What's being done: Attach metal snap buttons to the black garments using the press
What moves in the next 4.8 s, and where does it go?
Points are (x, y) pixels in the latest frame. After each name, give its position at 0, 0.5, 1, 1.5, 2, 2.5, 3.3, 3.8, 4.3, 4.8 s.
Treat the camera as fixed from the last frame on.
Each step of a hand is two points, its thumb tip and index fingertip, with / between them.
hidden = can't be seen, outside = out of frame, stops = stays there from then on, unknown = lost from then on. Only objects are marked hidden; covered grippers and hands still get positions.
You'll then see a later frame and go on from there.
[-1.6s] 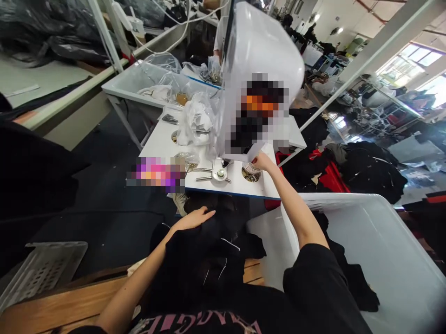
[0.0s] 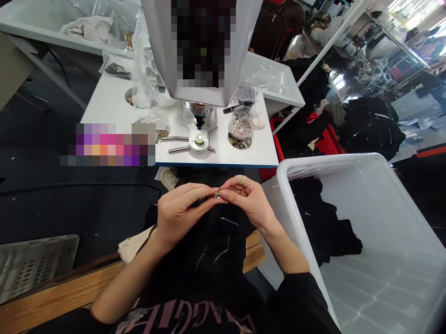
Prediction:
metal snap button part: (217, 195) (213, 195) (205, 139) (202, 139) stops
left hand: (219, 201)/(217, 192) (214, 199)/(213, 192) (220, 204)/(218, 209) (217, 199)/(215, 206) stops
right hand: (220, 193)/(221, 189) (218, 199)/(213, 199) (204, 136)/(204, 138) (197, 133)/(201, 138) (198, 134)/(200, 138) (197, 133)/(200, 137) (198, 133)/(200, 136) (197, 133)/(200, 136) (198, 133)/(199, 137) (216, 144)/(214, 143)

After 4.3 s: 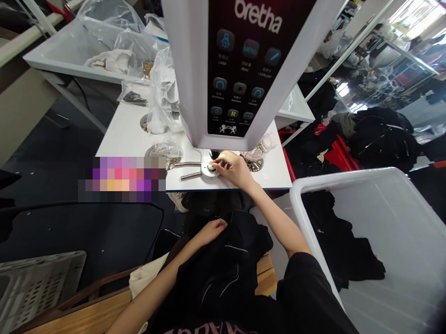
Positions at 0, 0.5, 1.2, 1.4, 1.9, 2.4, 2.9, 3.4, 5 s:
black garment: (223, 263) (223, 263) (223, 263) (223, 263) (223, 263) (223, 263) (213, 273) (211, 269) hidden
metal snap button part: hidden (230, 171) (230, 176) (229, 175) (216, 161) (215, 158) hidden hidden hidden
left hand: (227, 224)/(228, 228) (227, 224)/(228, 228) (227, 226)/(227, 230) (226, 226)/(227, 230) (226, 227)/(227, 230) (226, 227)/(227, 230) (224, 247)/(222, 232) (195, 243)/(201, 224) unknown
right hand: (213, 164)/(213, 165) (229, 172)/(227, 170) (229, 177)/(225, 174) (229, 175)/(226, 173) (214, 163)/(216, 160) (217, 157)/(220, 157) (240, 195)/(235, 191) (259, 234)/(258, 229) unknown

